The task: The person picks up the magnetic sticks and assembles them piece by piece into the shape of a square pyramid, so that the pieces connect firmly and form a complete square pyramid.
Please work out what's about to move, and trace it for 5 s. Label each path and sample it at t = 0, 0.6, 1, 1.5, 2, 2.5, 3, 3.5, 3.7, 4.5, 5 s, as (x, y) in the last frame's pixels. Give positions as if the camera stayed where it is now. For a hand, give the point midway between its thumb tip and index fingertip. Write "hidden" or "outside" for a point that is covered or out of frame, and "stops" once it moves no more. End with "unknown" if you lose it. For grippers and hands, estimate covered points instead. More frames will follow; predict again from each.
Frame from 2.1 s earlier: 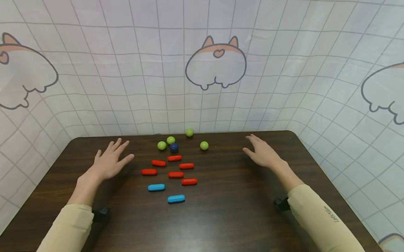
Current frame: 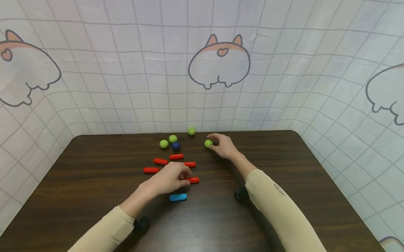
green magnetic ball: (208, 143) (208, 145) (210, 149) (212, 153) (213, 158) (212, 163) (211, 168) (209, 169) (210, 169) (212, 168) (215, 168)
red magnetic stick: (193, 181) (192, 181) (193, 181) (193, 181) (194, 179) (195, 173) (197, 171) (199, 171) (199, 170) (201, 169) (203, 169)
left hand: (191, 179) (192, 180) (193, 180) (193, 180) (195, 177) (195, 172) (198, 170) (199, 169) (199, 169) (186, 155) (170, 145)
right hand: (208, 142) (208, 143) (209, 147) (211, 151) (211, 155) (212, 161) (209, 166) (208, 167) (208, 168) (210, 167) (212, 167)

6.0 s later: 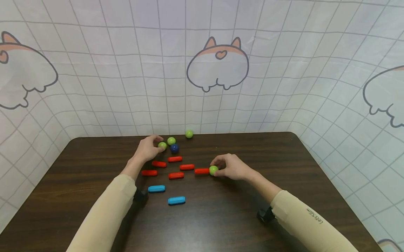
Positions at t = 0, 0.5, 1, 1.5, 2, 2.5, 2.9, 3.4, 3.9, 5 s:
green magnetic ball: (213, 170) (213, 170) (213, 171) (214, 171) (214, 172) (214, 171) (214, 172) (214, 173) (214, 176) (220, 179)
green magnetic ball: (162, 146) (162, 147) (160, 146) (158, 148) (162, 153) (172, 160) (180, 167) (185, 173) (189, 179) (194, 180)
red magnetic stick: (202, 171) (202, 171) (202, 171) (202, 172) (202, 172) (202, 173) (202, 173) (202, 174) (202, 177) (207, 180)
left hand: (164, 143) (166, 145) (164, 144) (161, 146) (166, 151) (176, 159) (183, 166) (188, 173) (192, 178) (187, 174)
right hand: (211, 169) (211, 169) (211, 169) (212, 169) (212, 170) (212, 171) (212, 170) (212, 172) (211, 174) (217, 178)

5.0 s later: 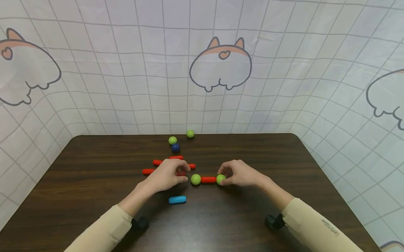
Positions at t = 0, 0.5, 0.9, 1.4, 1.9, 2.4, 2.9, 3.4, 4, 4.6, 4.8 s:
green magnetic ball: (221, 179) (225, 184) (225, 186) (223, 191) (220, 194) (216, 196) stops
green magnetic ball: (196, 179) (202, 174) (202, 175) (203, 175) (207, 173) (209, 172) (207, 171) (208, 170) stops
red magnetic stick: (180, 174) (180, 174) (180, 174) (178, 175) (180, 176) (186, 176) (192, 172) (198, 170) stops
left hand: (189, 174) (182, 172) (182, 172) (181, 173) (184, 175) (189, 175) (196, 172) (200, 170) (201, 169) (201, 170) (199, 164)
right hand: (218, 178) (224, 181) (214, 172) (208, 175) (207, 174) (207, 173) (206, 172) (207, 171) stops

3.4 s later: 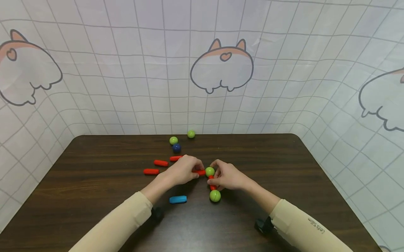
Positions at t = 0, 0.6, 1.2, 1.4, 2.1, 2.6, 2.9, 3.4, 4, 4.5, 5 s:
green magnetic ball: (174, 141) (174, 141) (174, 141) (174, 141) (174, 141) (174, 141) (174, 142) (173, 142) (165, 146) (161, 149) (159, 150)
left hand: (201, 172) (202, 171) (202, 172) (200, 166) (180, 146) (172, 142) (174, 138) (175, 139) (169, 143) (166, 147) (164, 148)

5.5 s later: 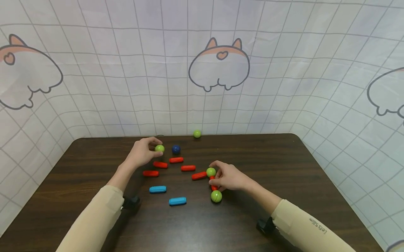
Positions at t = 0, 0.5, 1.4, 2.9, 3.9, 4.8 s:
green magnetic ball: (211, 172) (211, 172) (212, 172) (213, 173) (217, 173) (227, 183)
green magnetic ball: (160, 149) (167, 154) (181, 172) (189, 177) (194, 176) (204, 168)
red magnetic stick: (213, 184) (214, 184) (214, 184) (215, 186) (220, 187) (221, 191)
red magnetic stick: (199, 176) (200, 175) (200, 174) (201, 176) (205, 176) (215, 174)
left hand: (163, 148) (170, 154) (184, 171) (189, 170) (190, 166) (189, 167)
right hand: (208, 173) (208, 173) (209, 173) (211, 175) (208, 172) (216, 170)

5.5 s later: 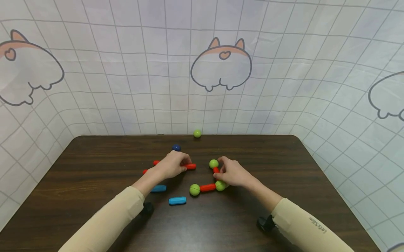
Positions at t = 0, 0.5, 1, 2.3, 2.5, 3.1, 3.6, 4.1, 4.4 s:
red magnetic stick: (190, 167) (193, 164) (200, 164) stops
left hand: (189, 165) (193, 163) (199, 162) (198, 159) (199, 153) (196, 142) (197, 139) stops

